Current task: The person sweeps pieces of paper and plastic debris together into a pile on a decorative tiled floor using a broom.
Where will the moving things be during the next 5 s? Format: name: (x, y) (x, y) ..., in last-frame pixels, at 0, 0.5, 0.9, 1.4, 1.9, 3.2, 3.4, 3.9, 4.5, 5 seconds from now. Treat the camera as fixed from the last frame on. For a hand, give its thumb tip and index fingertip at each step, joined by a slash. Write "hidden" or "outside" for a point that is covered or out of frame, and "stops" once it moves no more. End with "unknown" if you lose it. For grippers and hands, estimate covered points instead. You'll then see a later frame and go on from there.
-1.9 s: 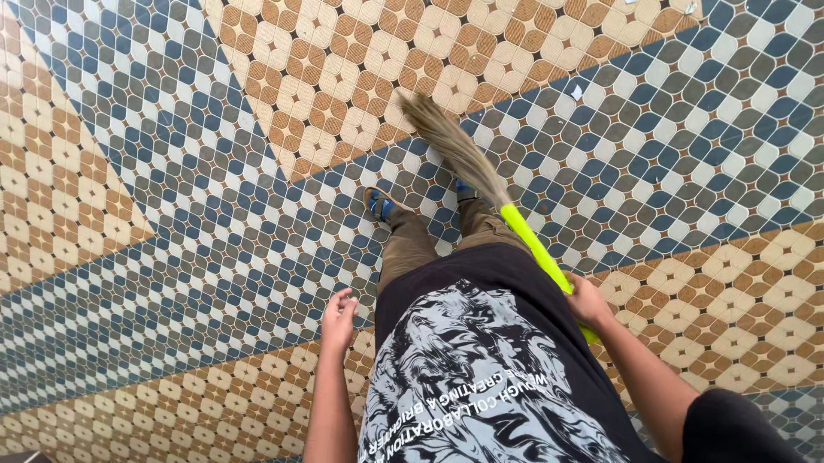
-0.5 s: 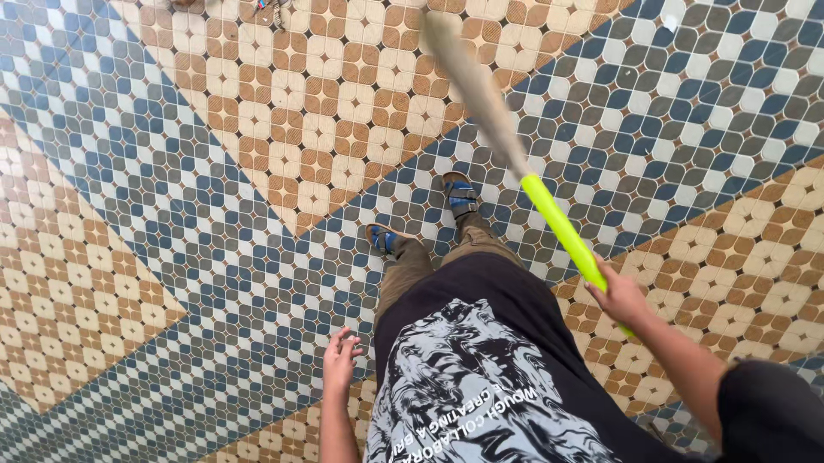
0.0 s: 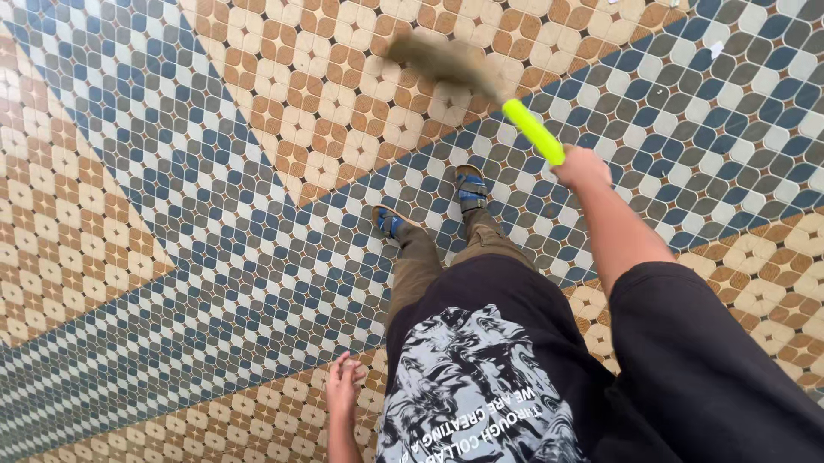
grass broom with neon green handle: (502, 102) (509, 188) (492, 140) (315, 214) (325, 144) outside outside (313, 4) outside (73, 32)
left hand: (353, 359)/(351, 348) (380, 358)/(381, 351) (358, 318)/(355, 309) (347, 361)/(348, 351) (306, 376)/(311, 366) (188, 220)/(196, 214) (173, 190)/(182, 182) (176, 140)/(185, 129) (186, 97)/(188, 93) (166, 60)/(176, 70)
right hand: (550, 171)/(560, 154) (583, 265)/(590, 235) (536, 234)/(552, 209) (402, 225)/(391, 206) (373, 197)/(390, 186) (305, 47)/(318, 54) outside (344, 100)/(357, 98) (280, 57)/(296, 31) (125, 76)/(127, 48)

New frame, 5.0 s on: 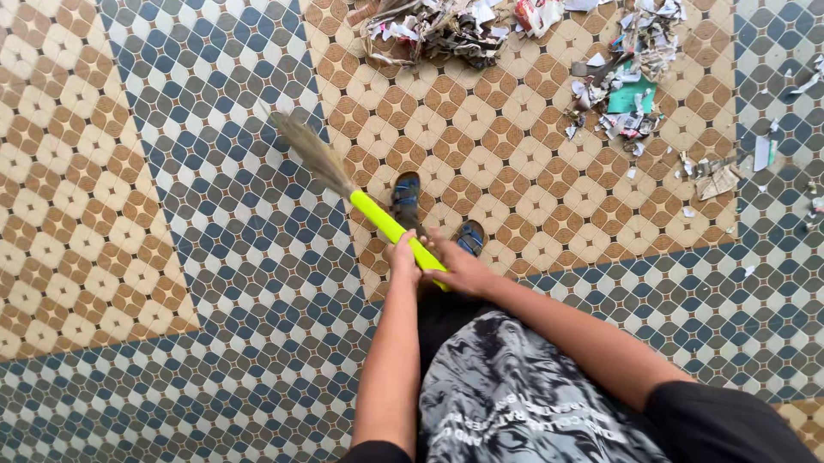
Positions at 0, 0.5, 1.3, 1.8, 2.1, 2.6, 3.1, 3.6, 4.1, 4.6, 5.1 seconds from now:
grass broom with neon green handle: (357, 197) (353, 151) (237, 171) (324, 104) (448, 37) (367, 63) (513, 70) (457, 64) (364, 116) (440, 100) (406, 177)
clump of crumpled newspaper scraps: (434, 32) (434, 32) (434, 32) (434, 32) (452, 2) outside outside (546, 24) stops
left hand: (414, 228)/(412, 233) (404, 174)/(398, 178) (263, 253)/(245, 237) (344, 163)/(337, 154) (436, 113)/(434, 98) (352, 161)/(346, 131) (511, 136)/(508, 135) (475, 173)/(467, 169) (399, 182)/(392, 179) (312, 236)/(291, 222) (355, 275)/(331, 255)
right hand: (432, 274)/(433, 245) (568, 283)/(590, 277) (488, 255)/(494, 249) (488, 268)/(488, 271) (480, 281)/(487, 275) (482, 274)/(482, 276) (491, 284)/(485, 286) (453, 218)/(459, 202) (403, 192)/(407, 206) (455, 207)/(455, 226) (447, 242)/(451, 257)

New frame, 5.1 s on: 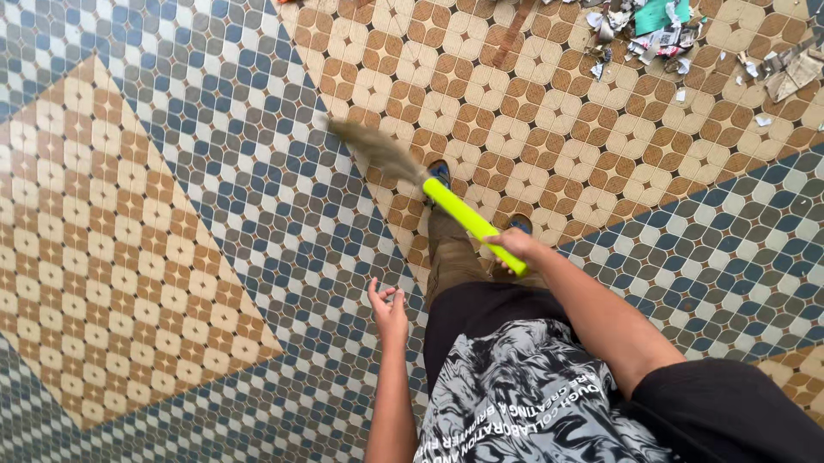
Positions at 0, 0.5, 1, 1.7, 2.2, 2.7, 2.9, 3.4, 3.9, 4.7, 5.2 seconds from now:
grass broom with neon green handle: (429, 184) (561, 198) (525, 259) (526, 220) (423, 185) (422, 47) (378, 49) (409, 16) outside (473, 26) (463, 67)
left hand: (404, 294)/(377, 279) (463, 408)/(443, 402) (449, 347)/(434, 330) (449, 362)/(440, 350) (380, 312)/(373, 305) (339, 263)/(346, 262) (349, 247)/(351, 246) (329, 195)/(328, 197) (324, 165)/(322, 166) (276, 271)/(275, 269) (287, 281)/(279, 277)
right hand: (486, 239)/(495, 252) (622, 305)/(629, 308) (600, 308)/(615, 297) (626, 293)/(634, 283) (504, 213)/(516, 199) (504, 161)/(512, 164) (469, 129)/(486, 131) (484, 47)/(499, 50) outside (500, 136)/(518, 149) (496, 160)/(515, 172)

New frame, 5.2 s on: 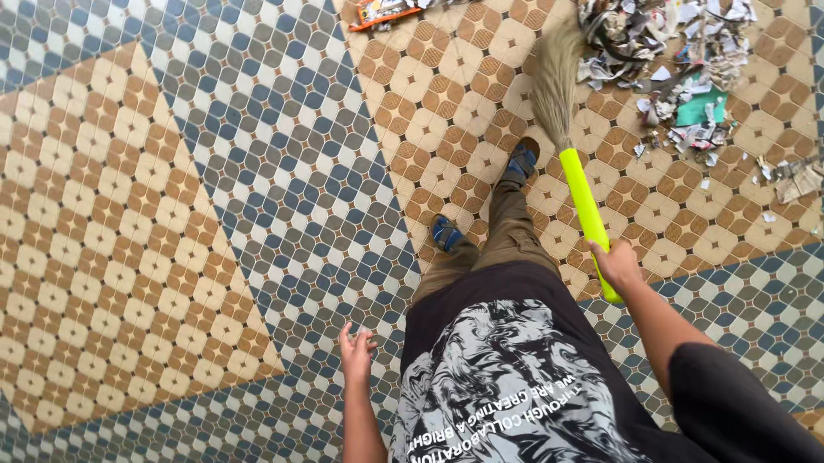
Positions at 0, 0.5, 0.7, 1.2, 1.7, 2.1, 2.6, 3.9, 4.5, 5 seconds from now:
grass broom with neon green handle: (568, 152) (417, 216) (407, 220) (534, 117) (446, 152) (389, 85) outside (513, 155) (473, 108) (400, 90)
left hand: (365, 326)/(350, 318) (389, 340)/(381, 334) (382, 350)/(374, 343) (404, 323)/(398, 319) (397, 290)/(394, 285) (399, 305)/(393, 302) (406, 270)/(400, 268) (377, 237)/(373, 227) (389, 360)/(389, 360) (370, 254)/(365, 250)
right hand: (588, 243)/(601, 255) (512, 227)/(520, 213) (475, 209)/(476, 201) (584, 187)/(598, 189) (535, 203)/(542, 182) (449, 131)/(461, 137) (543, 81)/(546, 83) (585, 218)/(594, 198) (534, 198)/(547, 171) (464, 118)/(472, 107)

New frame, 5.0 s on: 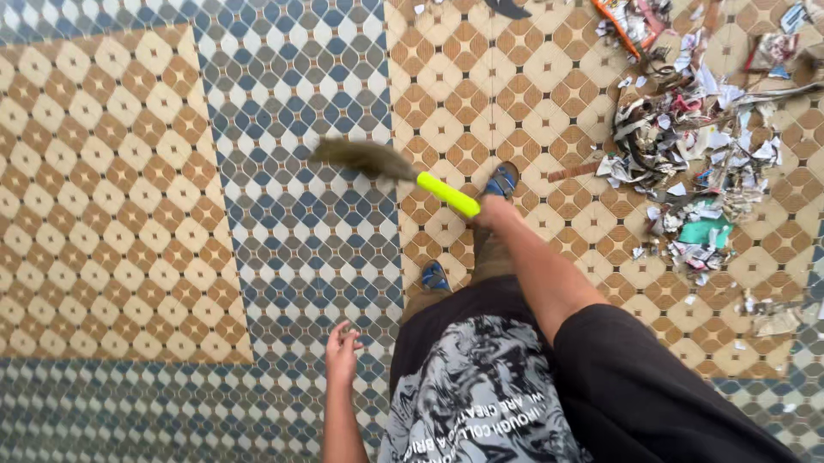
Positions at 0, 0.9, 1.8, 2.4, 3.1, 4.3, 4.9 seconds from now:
grass broom with neon green handle: (420, 177) (465, 9) outside outside outside (559, 113) (614, 50)
left hand: (352, 326)/(349, 318) (498, 97)/(497, 106) (561, 36)/(520, 25) (418, 47)/(411, 47) (344, 164)/(344, 155) (422, 241)/(413, 230) (415, 263)/(406, 255)
right hand: (471, 221)/(482, 209) (536, 131)/(535, 111) (511, 5)/(520, 5) (410, 22)/(411, 25) (554, 13)/(567, 4) (612, 204)/(622, 174) (622, 146)/(632, 134)

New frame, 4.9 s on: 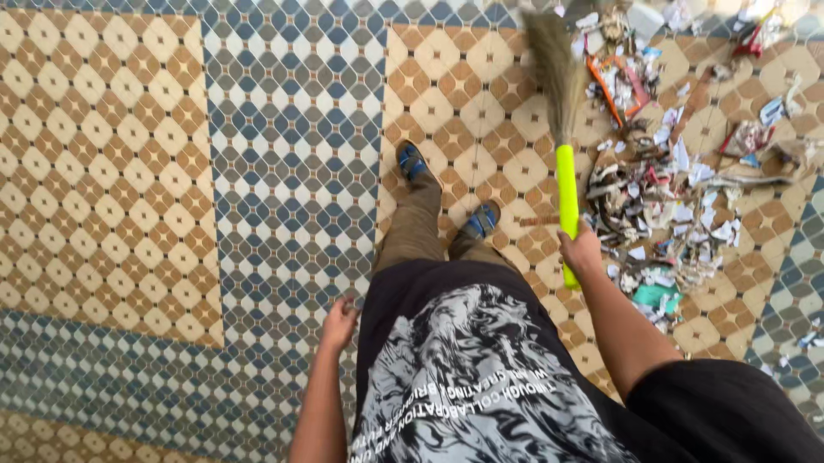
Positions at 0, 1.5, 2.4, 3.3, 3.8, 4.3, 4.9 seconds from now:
grass broom with neon green handle: (564, 147) outside outside outside outside outside outside
left hand: (357, 308)/(352, 298) (310, 106)/(314, 105) (314, 60)/(326, 54) (310, 39)/(309, 27) outside outside outside
right hand: (556, 235)/(569, 223) (468, 24)/(494, 15) outside outside outside outside outside

